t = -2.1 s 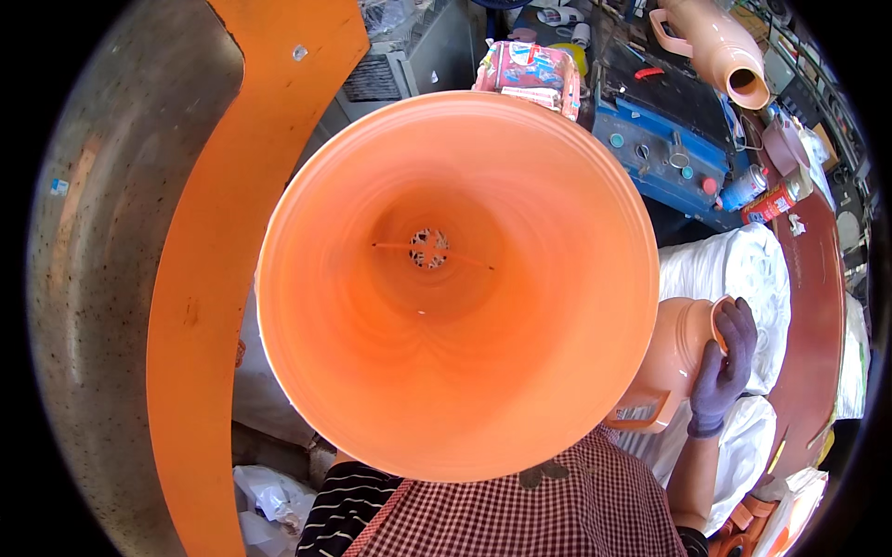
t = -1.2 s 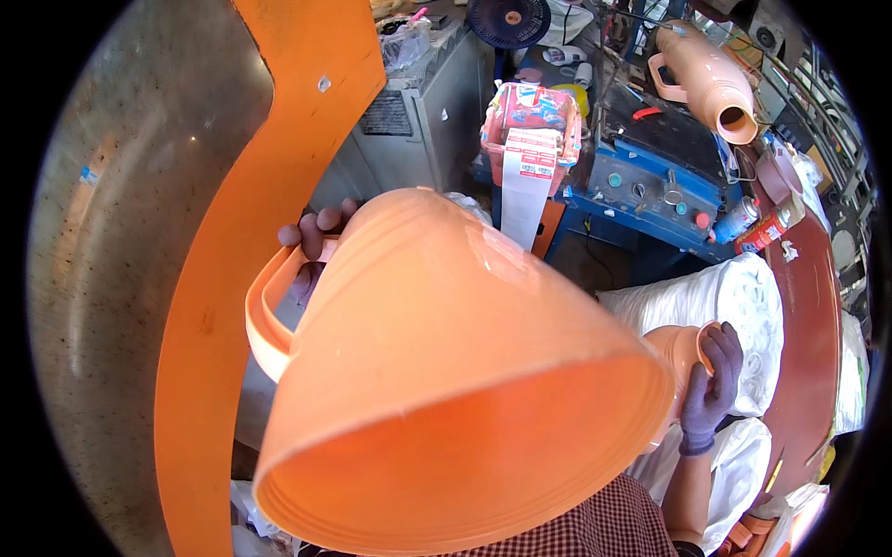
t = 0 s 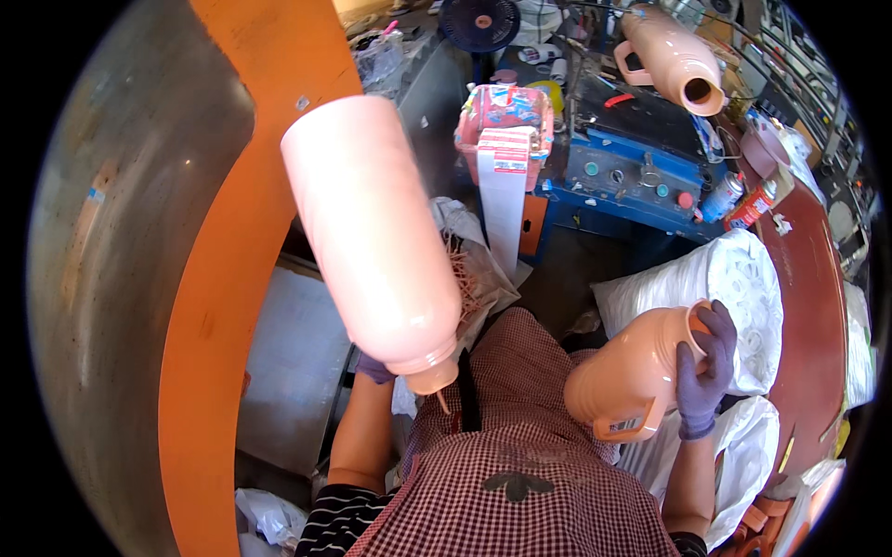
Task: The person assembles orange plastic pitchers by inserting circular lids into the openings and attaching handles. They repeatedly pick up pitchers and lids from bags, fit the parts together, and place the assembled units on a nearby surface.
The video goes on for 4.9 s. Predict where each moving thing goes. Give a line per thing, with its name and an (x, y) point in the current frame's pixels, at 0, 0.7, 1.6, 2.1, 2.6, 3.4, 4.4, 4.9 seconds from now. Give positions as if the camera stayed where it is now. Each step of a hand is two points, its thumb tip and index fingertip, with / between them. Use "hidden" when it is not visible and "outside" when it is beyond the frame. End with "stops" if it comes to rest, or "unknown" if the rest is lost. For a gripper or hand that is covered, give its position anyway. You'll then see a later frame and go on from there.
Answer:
peach plastic pitcher body: (374, 240) (456, 245) (504, 326) (498, 337) (521, 367) (455, 310) (466, 309) (470, 328)
peach plastic pitcher body: (638, 373) (762, 310) (750, 310) stops
peach plastic sprue: (442, 400) hidden (508, 294) (510, 282) (520, 334) (559, 235) (545, 94) (545, 94)
left hand: (375, 271)/(387, 256) (380, 273)/(392, 257) (505, 434)/(538, 391) (523, 342)/(488, 231) (539, 385)/(519, 279) (476, 321)/(434, 250) (369, 322)/(376, 309) (368, 354)/(385, 340)
right hand: (688, 347)/(694, 338) (791, 364)/(785, 372) (541, 302)/(528, 288) (503, 350)/(497, 313) (512, 388)/(510, 367) (583, 257)/(571, 219) (505, 163)/(506, 157) (563, 272)/(565, 272)

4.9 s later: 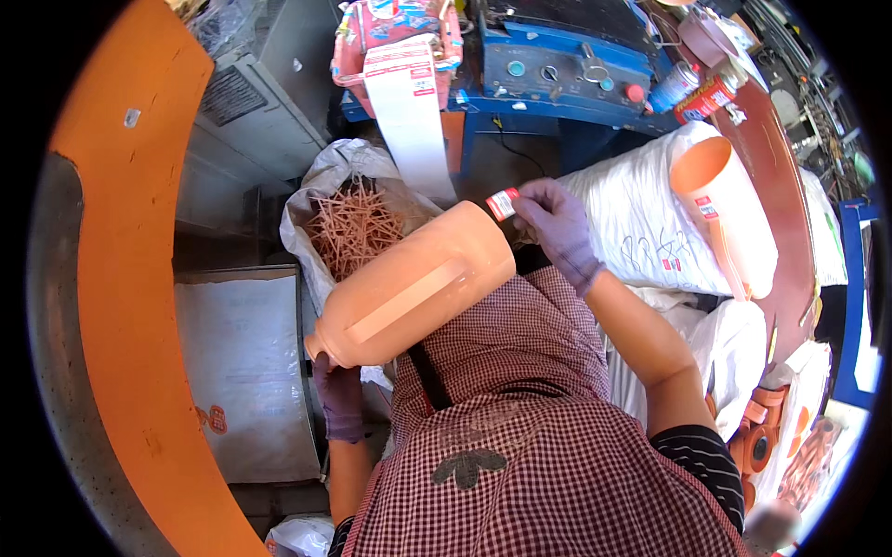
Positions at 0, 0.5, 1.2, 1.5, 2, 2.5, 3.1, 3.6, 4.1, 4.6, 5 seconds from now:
peach plastic pitcher body: (415, 284) (415, 286) (417, 286) (425, 288) (517, 256) (601, 299) (618, 279) (605, 268) (594, 293) (594, 304) (594, 297)
peach plastic pitcher body: (725, 216) (725, 216) (725, 216) (725, 216) (728, 222) (829, 280) (809, 268) stops
red and white label sticker: (502, 203) (501, 254) (495, 258) (501, 256) hidden hidden hidden hidden hidden hidden hidden
translucent white gasket ring: hidden hidden hidden hidden hidden hidden hidden (606, 209) (641, 280) (595, 317) (602, 311)
left hand: (317, 355)/(329, 328) (315, 358)/(327, 331) (318, 360)/(329, 329) (318, 351)/(330, 318) (417, 262)/(347, 143) (584, 299)/(567, 170) (614, 323)/(611, 231) (624, 314)/(601, 216) (608, 337)/(591, 230) (611, 349)/(611, 247) (614, 348)/(623, 260)
right hand: (510, 203)/(511, 200) (512, 255)/(511, 251) (500, 255)/(514, 248) (523, 248)/(542, 238) (713, 271)/(725, 264) (806, 290)/(811, 286) (695, 176)/(697, 176) (624, 242)/(611, 222) (657, 311)/(649, 297) (608, 350)/(604, 332) (605, 341)/(604, 322)

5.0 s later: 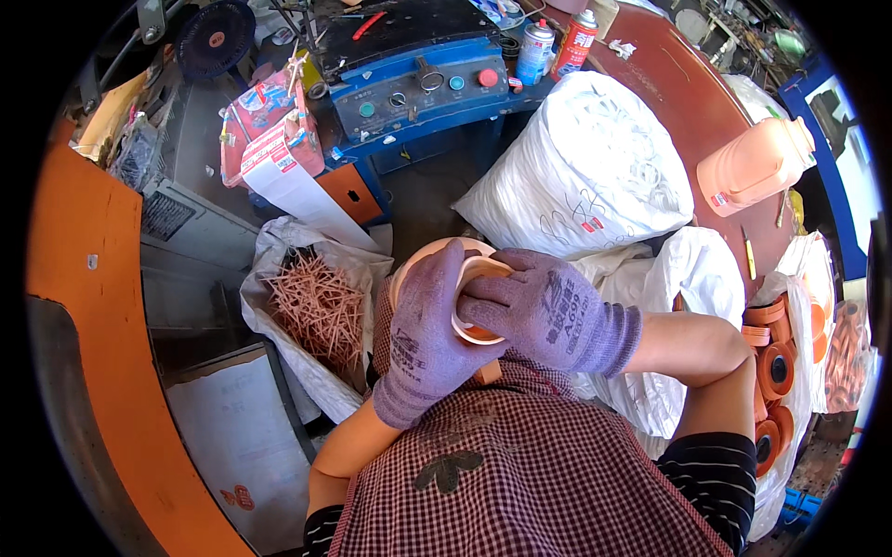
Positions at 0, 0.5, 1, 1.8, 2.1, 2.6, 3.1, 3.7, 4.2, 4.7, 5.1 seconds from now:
peach plastic pitcher body: (457, 292) (449, 291) (411, 267) outside outside outside outside outside outside outside outside
peach plastic pitcher body: outside outside outside (551, 219) (554, 286) (557, 280) (568, 273) (655, 133) (640, 147) (632, 142) (630, 139)
left hand: (510, 334)/(465, 248) (498, 334)/(455, 244) (446, 289)/(393, 226) unknown
right hand: (490, 331)/(472, 314) (480, 322)/(465, 310) (423, 246)/(391, 225) (596, 249)/(582, 190) (557, 252)/(552, 212) (558, 243)/(555, 204) (577, 229)/(576, 196) (693, 222)/(728, 203) (646, 221)/(664, 190) (619, 164)/(624, 140) (629, 163)/(633, 142)

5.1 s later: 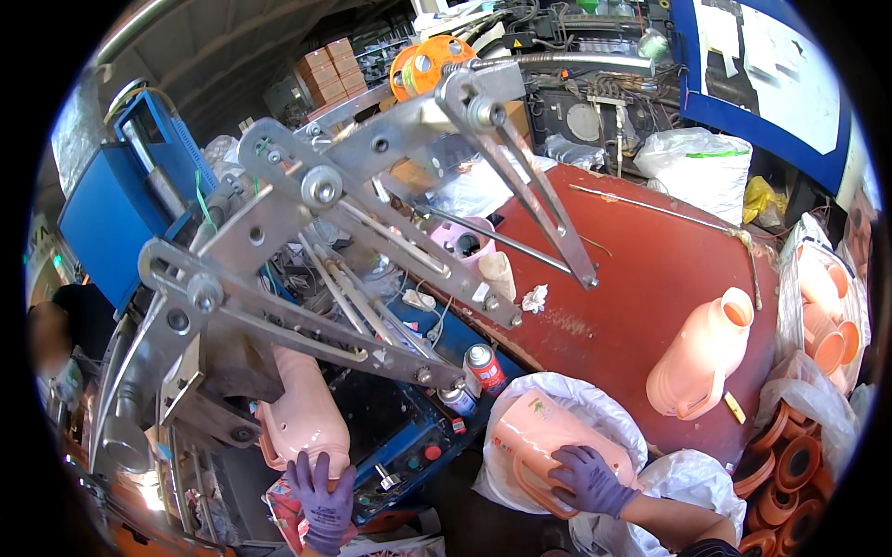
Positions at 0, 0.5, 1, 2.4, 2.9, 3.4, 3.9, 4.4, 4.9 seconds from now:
peach plastic pitcher body: (302, 415) (306, 419) (305, 429) (301, 391) (300, 397) (303, 395) (310, 425) stops
peach plastic pitcher body: (560, 451) (560, 455) (564, 455) (564, 455) (564, 455) (564, 455) (564, 455) (564, 458) (568, 434)
left hand: (343, 484)/(349, 471) (345, 489)/(347, 475) (348, 489)/(350, 475) (345, 451)/(357, 437) (342, 457)/(355, 443) (340, 454)/(354, 439) (366, 499)/(354, 487) outside outside
right hand: (556, 492)/(554, 475) (574, 478)/(573, 464) (614, 410)/(612, 398) outside outside outside outside (608, 513)/(621, 492) (620, 489)/(631, 457)

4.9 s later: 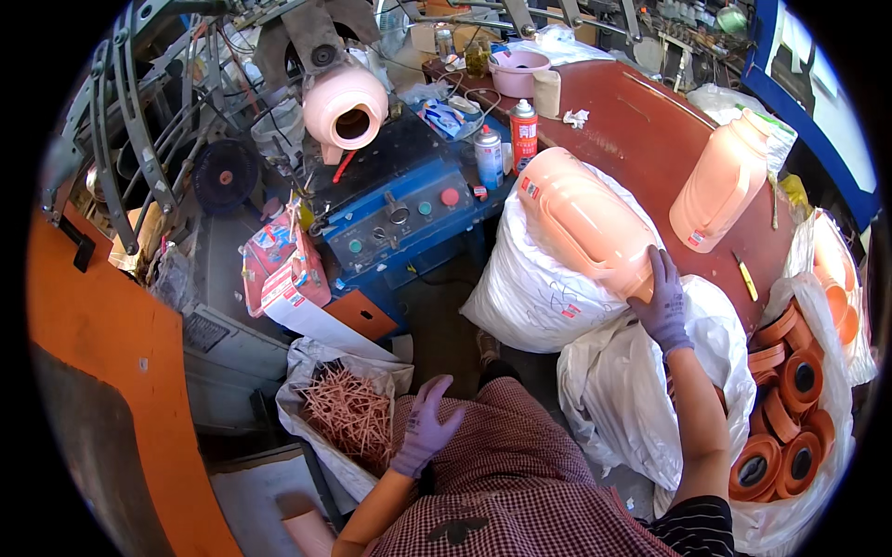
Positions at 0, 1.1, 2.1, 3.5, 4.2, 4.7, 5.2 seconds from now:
peach plastic pitcher body: (590, 223) (412, 299) (435, 420) (432, 421) (426, 398) (426, 408) (400, 411)
round dark orange lid: hidden hidden (769, 357) (467, 369) (508, 344) (513, 396) (517, 432)
left hand: (462, 409)/(449, 377) (374, 375)/(381, 349) (400, 445)/(401, 410) (336, 416)/(366, 436) (333, 432)/(328, 416) (334, 452)/(282, 406) (331, 376)/(304, 329)
right hand: (636, 300)/(656, 247) (499, 386)/(502, 355) (758, 376)/(766, 361) (498, 426)/(483, 375) (552, 356)/(531, 326) (550, 357)/(534, 372) (662, 371)/(662, 370)

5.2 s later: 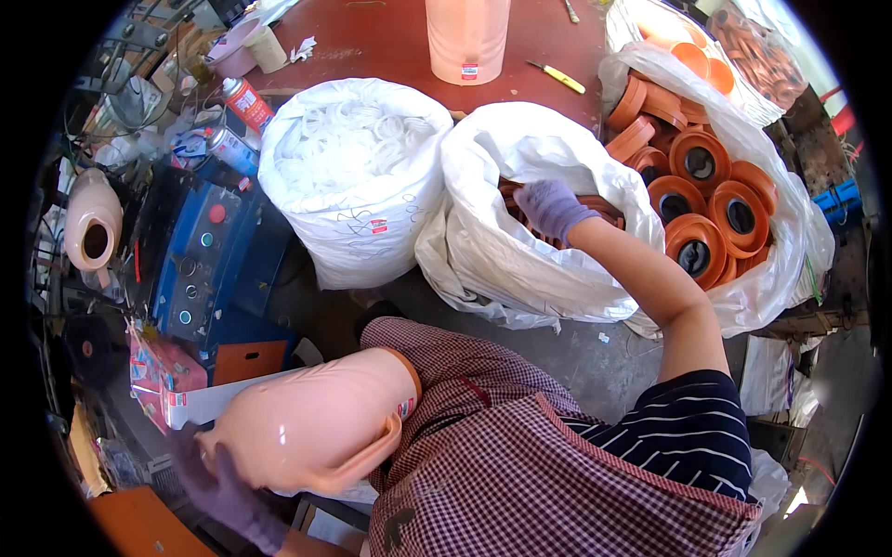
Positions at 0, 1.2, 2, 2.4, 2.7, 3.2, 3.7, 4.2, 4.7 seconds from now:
peach plastic pitcher body: (309, 422) (298, 438) (291, 458) (306, 455) (311, 439) (350, 412) (275, 422) (352, 6) outside
round dark orange lid: (404, 373) hidden hidden hidden hidden hidden hidden (263, 46) (379, 62)
orange U-shaped carry handle: hidden (253, 388) (197, 334) (212, 356) (222, 348) (240, 341) (151, 376) (367, 94) hidden
left hand: (218, 445)/(179, 424) (326, 441)/(251, 416) (308, 484)/(248, 465) (329, 479)/(259, 459) (311, 473)/(232, 433) (282, 417)/(286, 390) (207, 462)/(237, 457) (247, 316)/(248, 305) (341, 430)/(320, 423)
right hand: (521, 217)/(523, 216) (231, 364)/(218, 356) (251, 350)/(267, 373) (258, 369)/(263, 376) (279, 347)/(284, 366) (308, 336)/(329, 335) (359, 394)/(333, 368) (394, 94)/(403, 78) outside

